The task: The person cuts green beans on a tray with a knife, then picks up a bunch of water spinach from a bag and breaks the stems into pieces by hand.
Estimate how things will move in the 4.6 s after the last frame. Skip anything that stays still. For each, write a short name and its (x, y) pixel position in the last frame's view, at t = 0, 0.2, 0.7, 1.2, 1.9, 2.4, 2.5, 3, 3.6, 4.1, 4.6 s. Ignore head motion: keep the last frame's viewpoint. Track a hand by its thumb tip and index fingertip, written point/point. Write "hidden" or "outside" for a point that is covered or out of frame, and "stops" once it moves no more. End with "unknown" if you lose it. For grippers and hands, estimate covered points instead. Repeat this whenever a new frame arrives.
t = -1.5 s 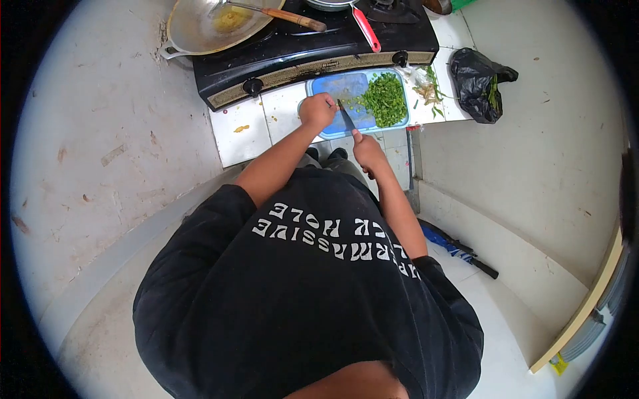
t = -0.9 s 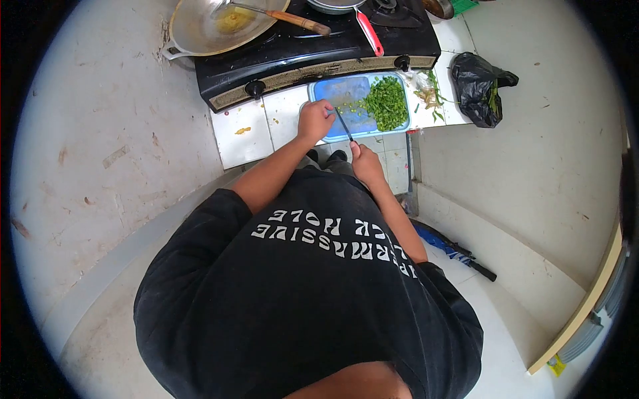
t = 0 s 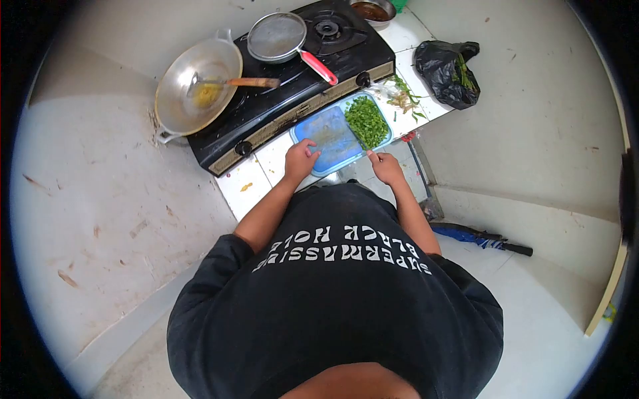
kitchen knife with dark red handle: (362, 145) (367, 135) (375, 130) (379, 120) (381, 123) (382, 121) (382, 122) (381, 141) (392, 138) (387, 144) (387, 146)
right hand: (368, 151)/(375, 164) (372, 140)/(377, 152) (380, 136)/(382, 152) (382, 123)/(384, 139) (383, 127)/(385, 140) (383, 126)/(386, 138) (382, 125)/(387, 136) (385, 148)/(390, 156) (394, 145)/(400, 152) (387, 153)/(396, 158) (385, 155)/(393, 160)

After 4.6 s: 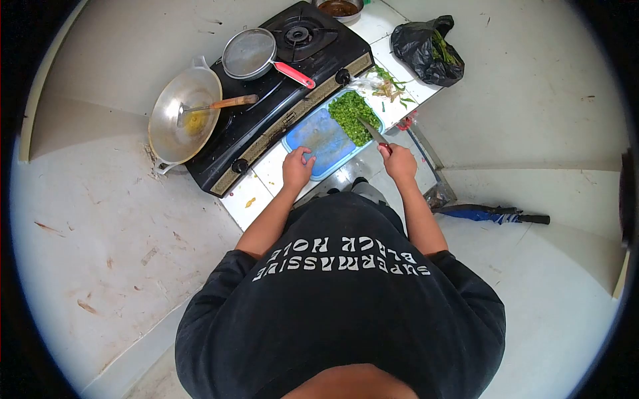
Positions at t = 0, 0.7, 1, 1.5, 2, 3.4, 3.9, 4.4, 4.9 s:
kitchen knife with dark red handle: (378, 138) (387, 135) (423, 137) (448, 148) (421, 97) (407, 70) (407, 70) (407, 70) hidden
bunch of water spinach with roots: (441, 47) (441, 47) (441, 47) (441, 47) (441, 47) (442, 45) (442, 43) (440, 32) (425, 47)
left hand: (314, 159)/(309, 154) (318, 161)/(312, 155) (350, 158)/(343, 148) (405, 149)/(403, 138) (397, 121)/(394, 112) (406, 106)/(404, 99) (406, 110)/(403, 103) (409, 100)/(407, 92) (420, 52)/(434, 41)
right hand: (378, 147)/(388, 151) (388, 148)/(394, 149) (422, 155)/(425, 152) (447, 165)/(449, 160) (424, 113)/(427, 108) (445, 56)/(450, 57) (446, 57)/(453, 51) (456, 51)/(461, 44) (451, 66)/(451, 50)

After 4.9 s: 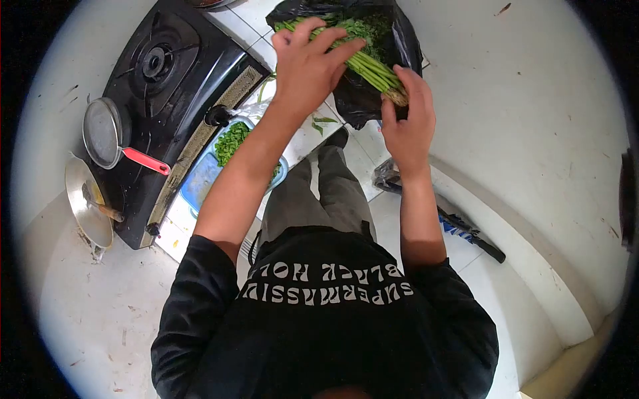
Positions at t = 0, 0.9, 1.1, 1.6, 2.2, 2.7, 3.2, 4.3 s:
bunch of water spinach with roots: (344, 52) (149, 81) (150, 125) (206, 207) (219, 253) (244, 265) (265, 300) (206, 305)
black plastic bag: (369, 66) (354, 57) (354, 57) (356, 48) stops
rubber band: hidden hidden hidden hidden (233, 221) (254, 232) (268, 278) (204, 294)
left hand: (335, 63)/(363, 42) (138, 65)/(141, 51) (144, 107)/(150, 83) (205, 172)/(212, 154) (257, 239)/(216, 190) (261, 256)/(239, 249) (275, 283)/(261, 290) (219, 285)/(196, 285)
right hand: (390, 98)/(396, 69) (398, 83)/(406, 68) (401, 92)/(410, 78) (343, 121)/(352, 105) (239, 184)/(237, 147) (276, 258)/(274, 251) (279, 281)/(281, 277) (212, 300)/(210, 293)

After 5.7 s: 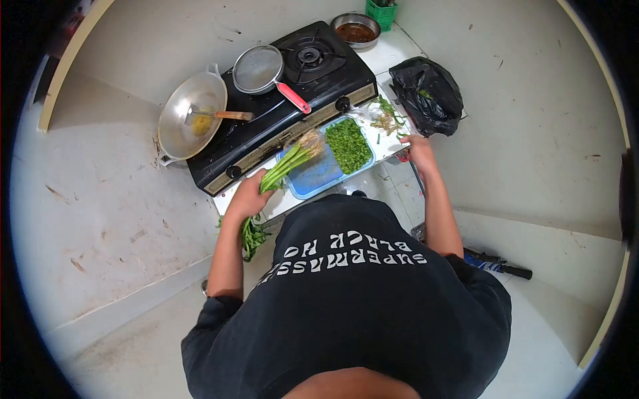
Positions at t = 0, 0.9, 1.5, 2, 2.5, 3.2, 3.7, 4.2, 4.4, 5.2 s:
bunch of water spinach with roots: (264, 185) (318, 184) (316, 162) (314, 155) (310, 160) stops
left hand: (274, 192)/(270, 182) (330, 184)/(320, 178) (324, 165)/(316, 150) (329, 152)/(315, 133) (362, 119)/(358, 117) (360, 120)/(357, 118) (357, 122)/(351, 120) (344, 124)/(338, 121) (342, 125)/(337, 123) (363, 131)/(361, 133)
right hand: (408, 139)/(400, 143) (402, 110)/(399, 112) (397, 106)/(386, 105) (393, 99)/(374, 109) (383, 109)/(363, 107) (375, 115)/(359, 109) (370, 114)/(356, 108) (371, 109)/(352, 119) (375, 105)/(362, 111) (369, 129)/(366, 129)

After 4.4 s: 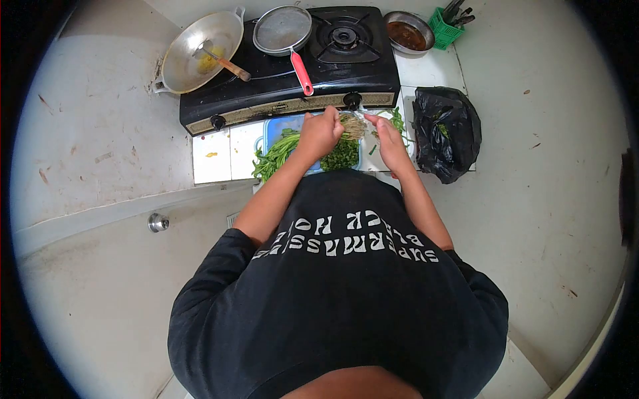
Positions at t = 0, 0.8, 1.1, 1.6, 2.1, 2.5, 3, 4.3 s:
bunch of water spinach with roots: (292, 142) (292, 142) (292, 142) (297, 140) (302, 136) (289, 129) (243, 124) (367, 145)
left hand: (338, 122)/(334, 118) (352, 140)/(350, 141) (341, 136)/(336, 130) (308, 147)/(307, 131) (310, 141)/(315, 126) (290, 136)/(296, 120) (239, 131)/(247, 113) (330, 148)/(343, 106)
right hand: (380, 120)/(364, 118) (361, 141)/(359, 138) (378, 132)/(377, 132) (404, 123)/(407, 119) (391, 138)/(392, 138) (389, 140)/(390, 138) (313, 131)/(328, 116) (384, 198)/(387, 197)

